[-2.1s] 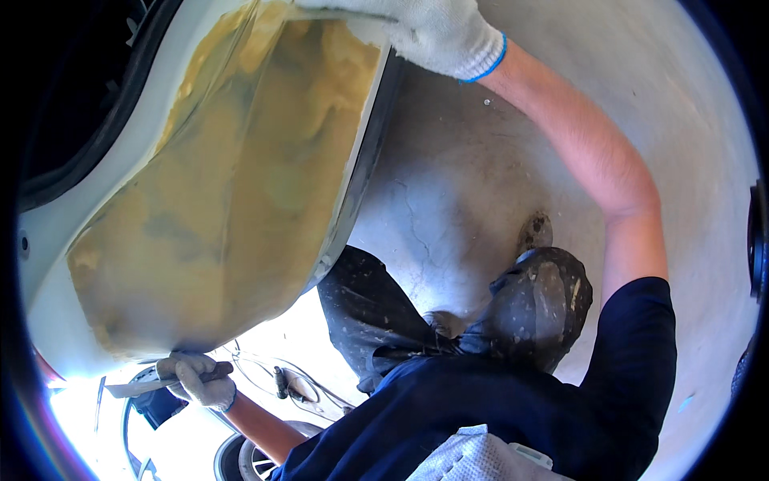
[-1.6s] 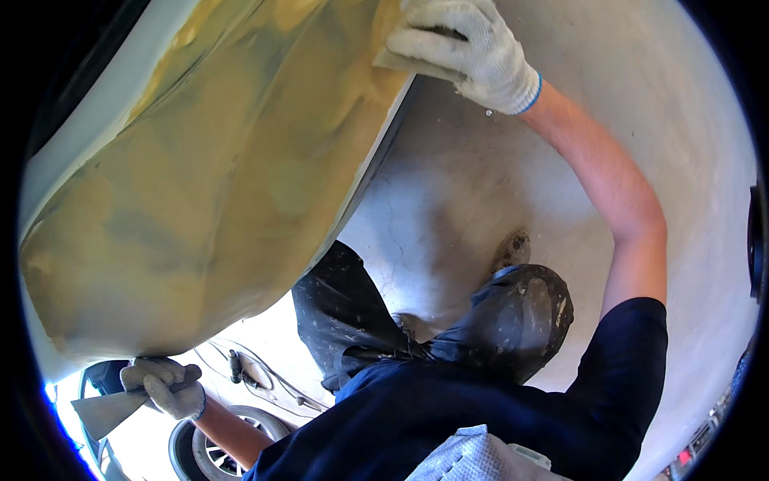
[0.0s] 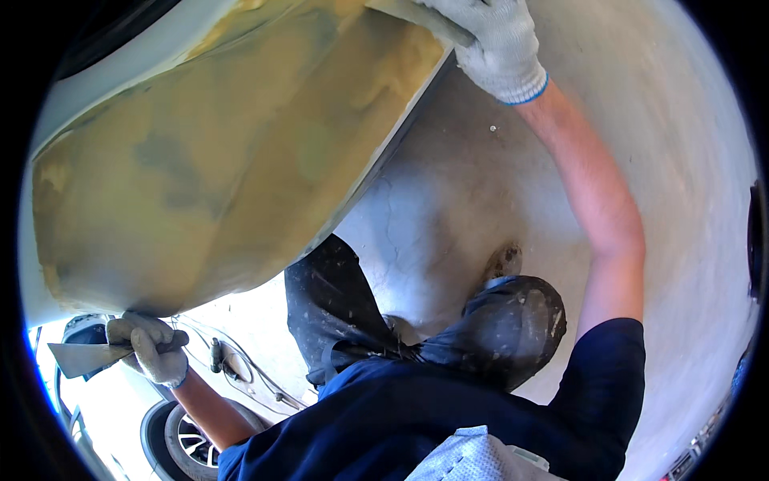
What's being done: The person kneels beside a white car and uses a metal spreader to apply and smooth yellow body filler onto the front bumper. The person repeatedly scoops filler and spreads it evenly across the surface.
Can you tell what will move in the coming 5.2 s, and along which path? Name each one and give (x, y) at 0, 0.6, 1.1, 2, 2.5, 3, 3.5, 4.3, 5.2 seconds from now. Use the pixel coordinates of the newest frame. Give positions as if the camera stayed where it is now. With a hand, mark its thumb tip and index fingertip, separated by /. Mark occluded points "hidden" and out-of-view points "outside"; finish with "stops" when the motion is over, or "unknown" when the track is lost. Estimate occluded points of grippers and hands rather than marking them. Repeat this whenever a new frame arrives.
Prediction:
flat rectangular filler spreader: (421, 17) (460, 48) outside outside (491, 101) (532, 140) (515, 155) (488, 264) (387, 255)
triangular metal putty knife: (94, 357) (90, 359) (92, 351) (106, 330) (106, 288) (84, 347) (168, 294) (420, 217) (403, 287)
left hand: (135, 329)/(143, 335) (135, 330)/(141, 339) (137, 325)/(144, 332) (146, 308)/(146, 315) (152, 292)/(151, 295) (121, 332)/(125, 331) (227, 317)/(222, 310) (419, 285)/(403, 253) (388, 324)/(382, 323)
right hand: (430, 23)/(399, 2) (464, 66)/(439, 49) outside outside (497, 112)/(470, 70) (549, 158)/(535, 115) (526, 166)/(517, 123) (500, 297)/(485, 250) outside

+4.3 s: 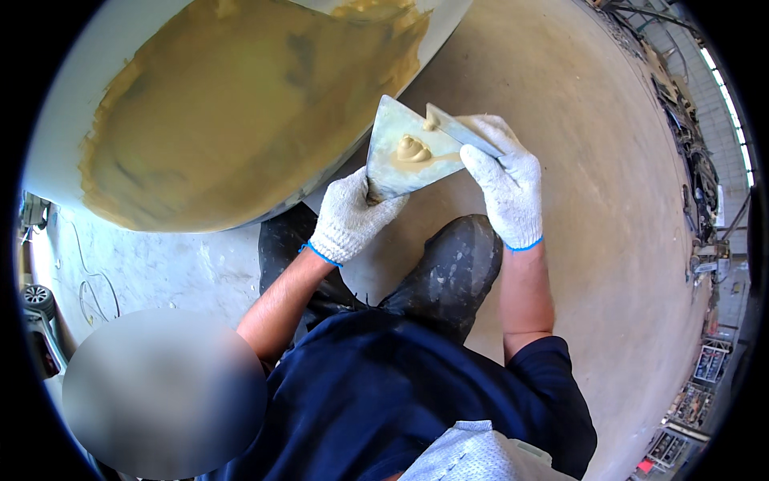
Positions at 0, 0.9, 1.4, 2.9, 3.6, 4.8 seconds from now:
flat rectangular filler spreader: (463, 132) (361, 209) (349, 221) (360, 166) (351, 168) (300, 296)
triangular metal putty knife: (405, 154) (372, 235) (355, 244) (390, 165) (381, 166) (321, 296)
teal sanding pad: hidden outside outside (427, 145) (452, 118) (373, 102)
left hand: (404, 198)/(388, 184) (361, 269)/(354, 271) (348, 282)/(347, 282) (377, 198)/(365, 197) (370, 197)/(360, 194) (323, 321)/(309, 325)
right hand: (469, 148)/(461, 126) outside outside (442, 164)/(424, 153) (456, 113)/(458, 98) (363, 116)/(370, 97)

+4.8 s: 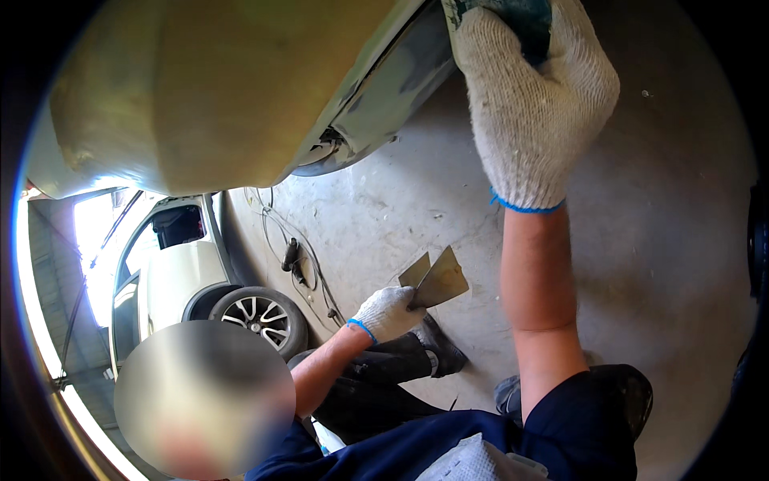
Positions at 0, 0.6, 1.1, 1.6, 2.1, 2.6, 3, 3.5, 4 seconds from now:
flat rectangular filler spreader: (416, 271) (443, 239) (440, 244) (443, 245) (442, 248) (440, 249) (438, 249) stops
triangular metal putty knife: (440, 280) (466, 257) (462, 264) (463, 264) (462, 268) (460, 270) (458, 271) (457, 271) (446, 276)
teal sanding pad: (511, 18) (424, 61) (397, 95) (390, 90) (427, 66) (445, 72) (474, 46) (412, 93) (339, 174)
left hand: (424, 311)/(412, 305) (441, 278)/(431, 271) (434, 281)/(427, 269) (436, 280)/(429, 269) (435, 284)/(428, 274) (431, 287)/(425, 275) unknown
right hand: (502, 49)/(510, 8) (435, 56)/(411, 19) (408, 91)/(383, 63) (388, 95)/(368, 69) (412, 81)/(391, 52) (447, 69)/(438, 40) (501, 27)/(509, 1) (405, 93)/(402, 63) (342, 169)/(310, 153)

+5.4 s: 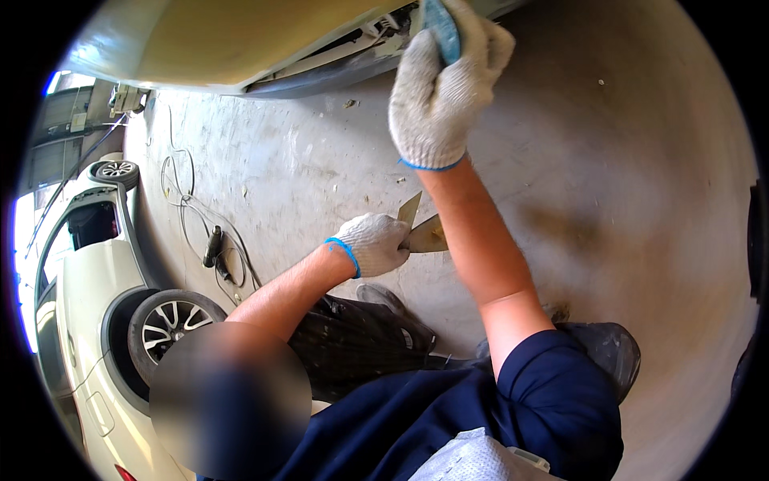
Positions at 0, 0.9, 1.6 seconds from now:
triangular metal putty knife: (428, 237) (419, 243) (410, 245)
teal sanding pad: (442, 29) (390, 49) (325, 85)
right hand: (408, 39)/outside (350, 75)/(361, 25) (328, 86)/(318, 51)

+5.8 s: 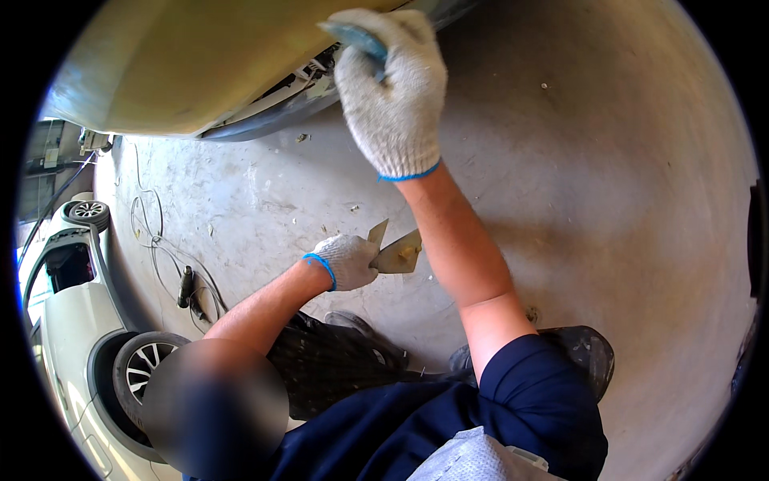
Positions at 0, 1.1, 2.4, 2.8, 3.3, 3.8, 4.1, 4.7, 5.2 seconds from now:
triangular metal putty knife: (400, 255) (392, 259) (393, 257) (383, 263) (397, 256) (399, 256) (392, 259) hidden hidden
teal sanding pad: (358, 40) (389, 46) (424, 38) (340, 73) (477, 11) (419, 37) (363, 82) (241, 131) (274, 113)
right hand: (368, 44)/(357, 18) (342, 67)/(347, 32) (443, 13)/outside (347, 64)/(364, 31) outside (406, 18)/outside (354, 79)/(368, 49) (254, 138)/(235, 108) (266, 114)/(265, 91)

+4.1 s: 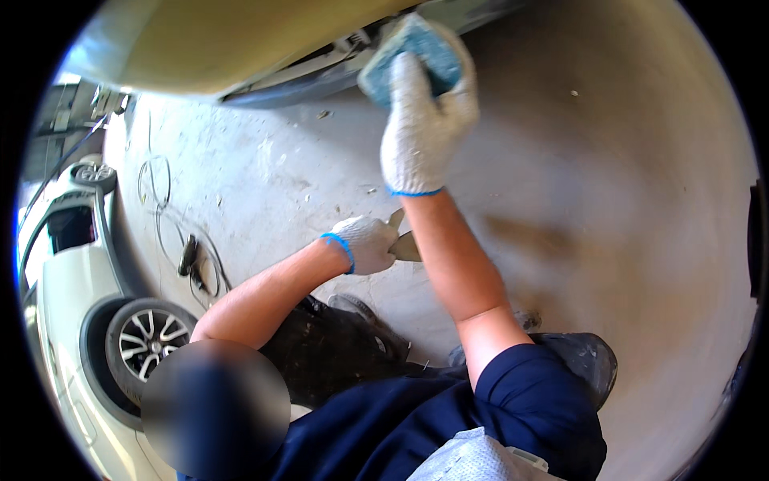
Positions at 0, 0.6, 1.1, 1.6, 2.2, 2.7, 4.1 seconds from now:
teal sanding pad: (411, 60) (268, 97) (308, 81) (306, 105) (243, 109) (250, 111) (310, 75)
right hand: (401, 56)/(420, 27) (280, 106)/(265, 71) (297, 82)/(302, 56) (295, 104)/(300, 78) (252, 118)/(231, 90) (253, 103)/(237, 86) (299, 81)/(291, 53)

